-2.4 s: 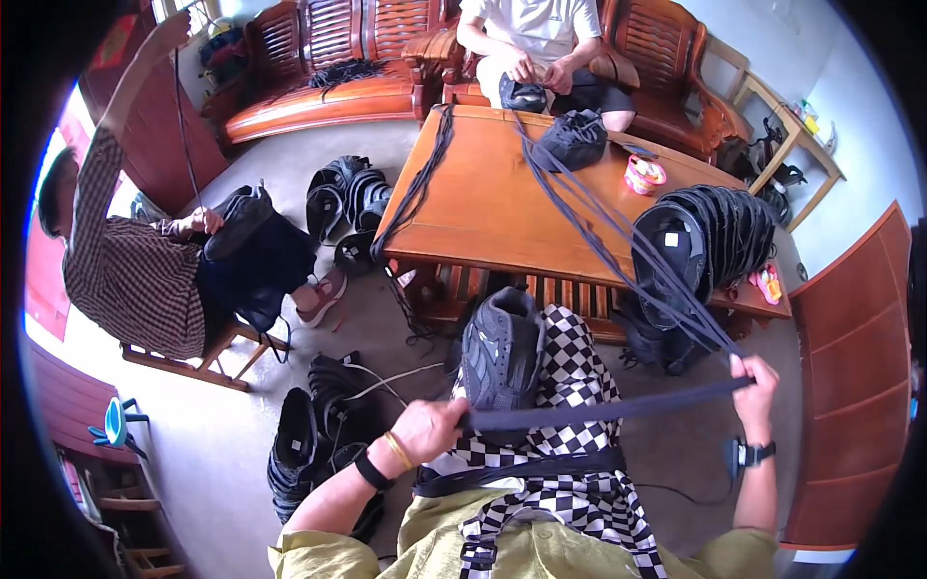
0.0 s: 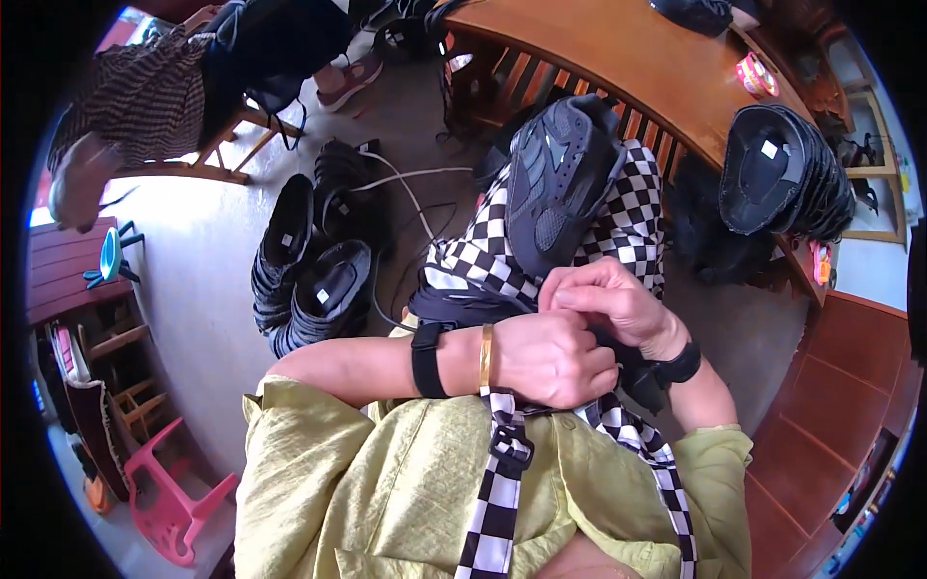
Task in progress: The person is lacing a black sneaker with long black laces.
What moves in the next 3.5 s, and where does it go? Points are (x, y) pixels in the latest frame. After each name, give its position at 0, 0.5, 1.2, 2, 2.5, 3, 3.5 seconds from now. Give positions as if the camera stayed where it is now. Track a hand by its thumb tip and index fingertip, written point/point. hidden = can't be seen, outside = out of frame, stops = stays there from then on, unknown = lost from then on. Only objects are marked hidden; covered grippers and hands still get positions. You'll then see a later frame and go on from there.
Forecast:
bundle of black laces: (507, 311) (502, 316) (522, 320) stops
long black shoelace: hidden (552, 323) (665, 253) (699, 258) (578, 219) (572, 217) (569, 220)
left hand: (584, 379)/(590, 368) (596, 406)/(594, 394) (589, 408)/(594, 395) (569, 398)/(597, 389) (544, 235)/(573, 176) (544, 242)/(560, 182) (547, 247)/(564, 188)
right hand: (560, 296)/(548, 312) (554, 306)/(540, 301) (736, 179)/(725, 158) (790, 202)/(784, 190) (583, 225)/(585, 217) (575, 224)/(582, 221) (570, 222)/(571, 219)

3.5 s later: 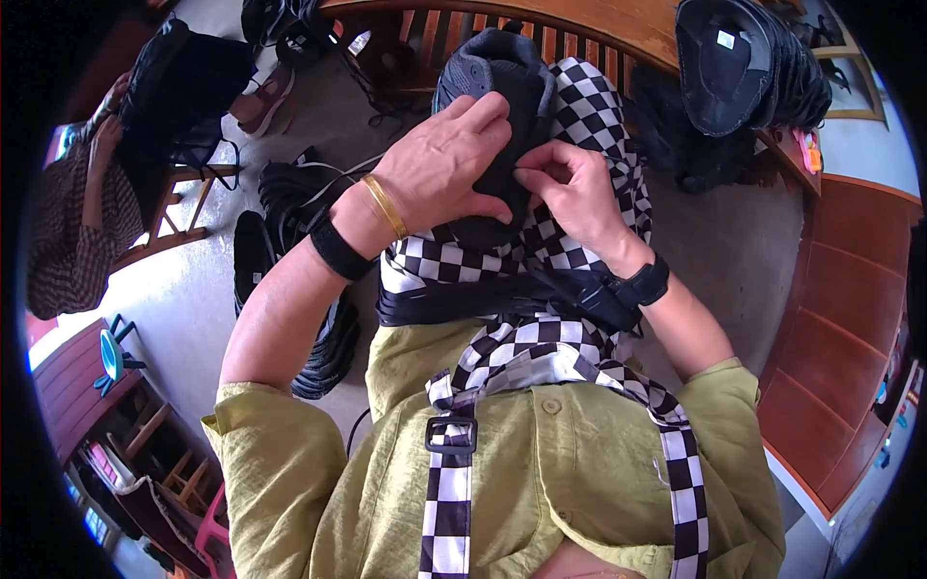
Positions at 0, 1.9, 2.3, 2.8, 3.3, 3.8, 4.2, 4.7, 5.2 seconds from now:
long black shoelace: (517, 172) (494, 148) (503, 155) (469, 149) (486, 159) (499, 159) (501, 160) (501, 164) (510, 168)
left hand: (500, 211)/(498, 141) (159, 175)/(168, 151) (134, 252)/(131, 231) (144, 337)/(131, 320) (187, 247)/(190, 239) (463, 133)/(471, 136) (468, 139)/(463, 141) (474, 160)/(463, 165) (477, 161)/(466, 162)
right hand: (519, 175)/(520, 170) (683, 176)/(686, 169) (765, 214)/(766, 202) (812, 327)/(812, 319) (830, 362)/(835, 351) (557, 191)/(556, 201) (545, 177)/(542, 184) (535, 182)/(536, 205) (542, 177)/(549, 193)

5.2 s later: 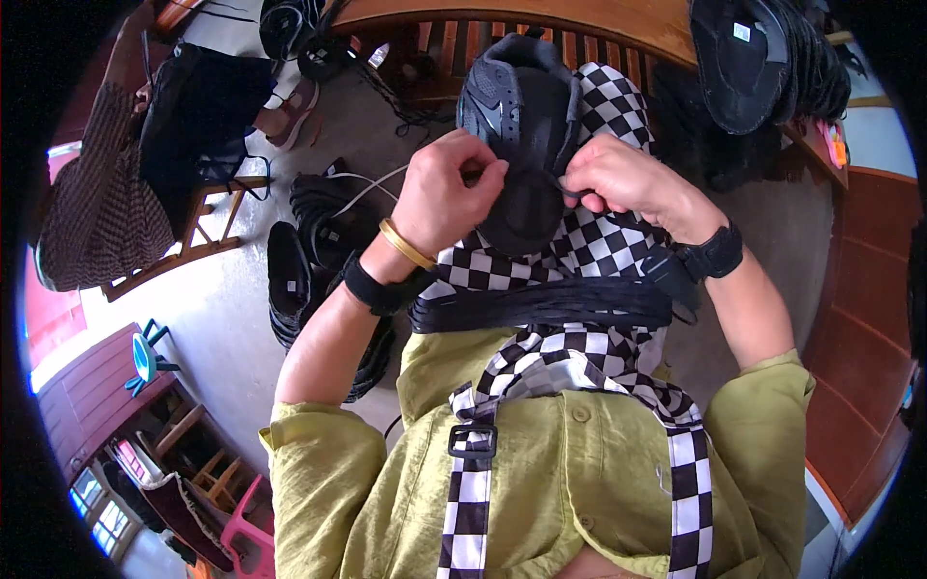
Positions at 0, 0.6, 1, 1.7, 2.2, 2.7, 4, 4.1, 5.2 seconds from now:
black sneaker: (520, 139) (522, 126) (515, 129) (525, 101) (542, 125) (528, 149) (530, 134) (529, 134) (521, 142)
long black shoelace: (533, 174) (539, 144) (504, 142) hidden hidden (547, 168) (555, 135) (552, 130) hidden
left hand: (499, 168)/(489, 169) (500, 174)/(510, 157) (482, 163)/(492, 140) (492, 155)/(508, 138) (492, 148)/(494, 124) (533, 169)/(535, 159) (533, 139)/(524, 131) (527, 142)/(525, 134) (534, 202)/(487, 141)
right hand: (566, 182)/(575, 198) (558, 170)/(568, 167) (538, 180)/(539, 157) (496, 133)/(507, 115) (542, 98)/(543, 94) (559, 188)/(564, 167) (579, 143)/(572, 135) (573, 143)/(566, 131) unknown

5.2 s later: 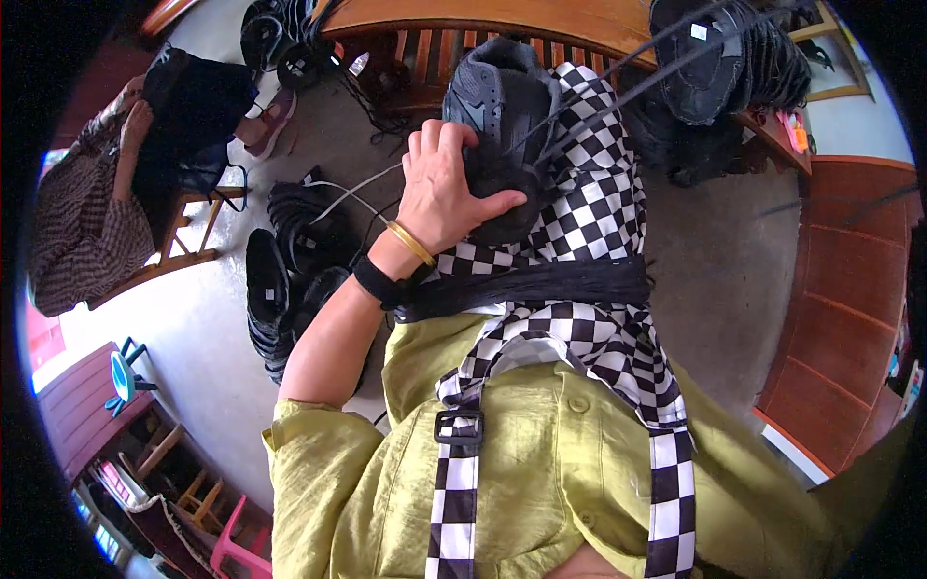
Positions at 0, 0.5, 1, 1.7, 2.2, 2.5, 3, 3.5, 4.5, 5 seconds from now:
long black shoelace: hidden (546, 126) (550, 131) (582, 125) (551, 125) (541, 130) (533, 115) (528, 114) (507, 137) (504, 133)
left hand: (512, 195)/(469, 140) (487, 158)/(482, 152) (497, 168)/(476, 147) (531, 179)/(526, 156) (527, 171)/(523, 157) (527, 180)/(532, 172) (525, 175)/(528, 160) (536, 171)/(529, 152) (490, 168)/(499, 156) (485, 170)/(495, 158)

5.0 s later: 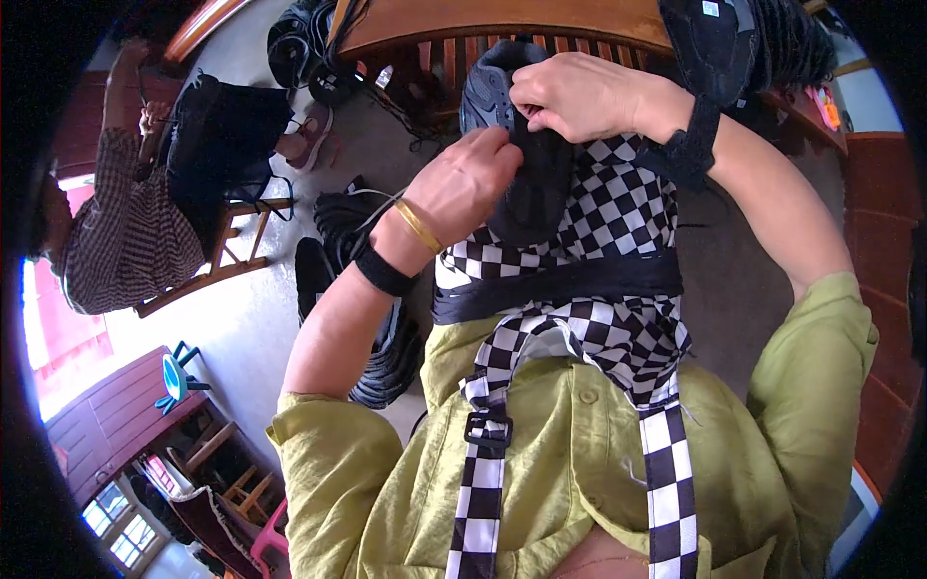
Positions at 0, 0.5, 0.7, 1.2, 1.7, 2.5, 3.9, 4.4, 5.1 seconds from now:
long black shoelace: (521, 136) (529, 144) (531, 144) (510, 87) (578, 114) (516, 97) (494, 175) (511, 162) (493, 168)
left hand: (507, 173)/(514, 161) (517, 185)/(512, 171) (515, 211)/(510, 192) (476, 66)/(473, 59) (544, 122)/(545, 127) (432, 88)/(452, 89) (208, 311)/(213, 303) (463, 159)/(467, 153) (485, 169)/(486, 172)
right hand: (536, 124)/(543, 110) (543, 108)/(545, 96) (552, 109)/(556, 96) (772, 21)/(746, 11) unknown

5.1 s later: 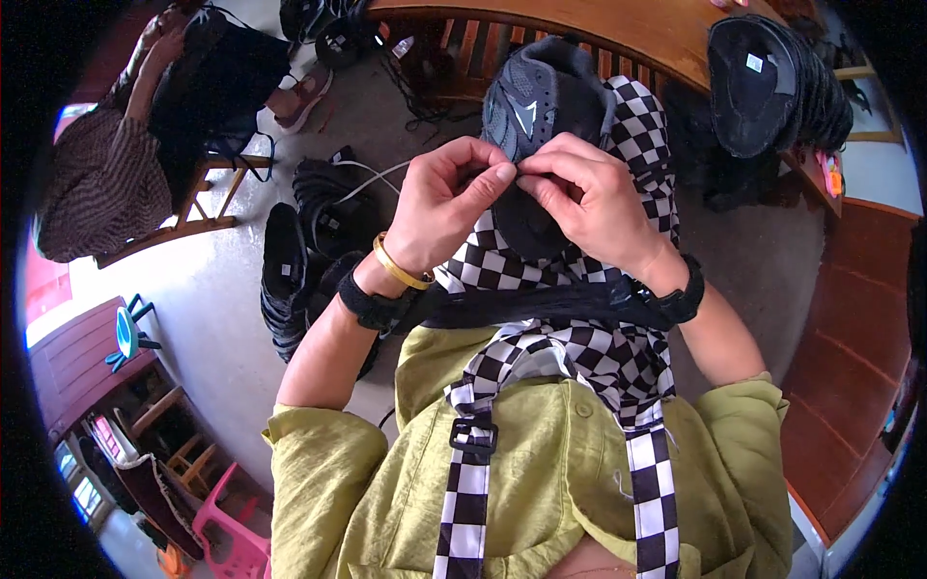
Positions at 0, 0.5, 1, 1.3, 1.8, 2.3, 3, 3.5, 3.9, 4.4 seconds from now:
long black shoelace: (519, 171) (529, 166) (541, 162) (539, 159) (580, 146) (564, 156) (568, 124) (613, 152) (596, 139) (555, 162)
left hand: (511, 170)/(509, 173) (521, 173)/(518, 171) (522, 165)/(516, 165) (527, 161)/(518, 155) (522, 159)/(542, 143) (531, 140)/(514, 136) (571, 147)/(572, 103) (557, 204)/(526, 132) (537, 191)/(542, 163) (505, 179)/(521, 140)
right hand: (532, 182)/(527, 165) (542, 167)/(540, 157) (566, 170)/(561, 160) (561, 174)/(559, 162) (604, 175)/(600, 159) (579, 164)/(585, 162) (567, 133)/(560, 124) unknown

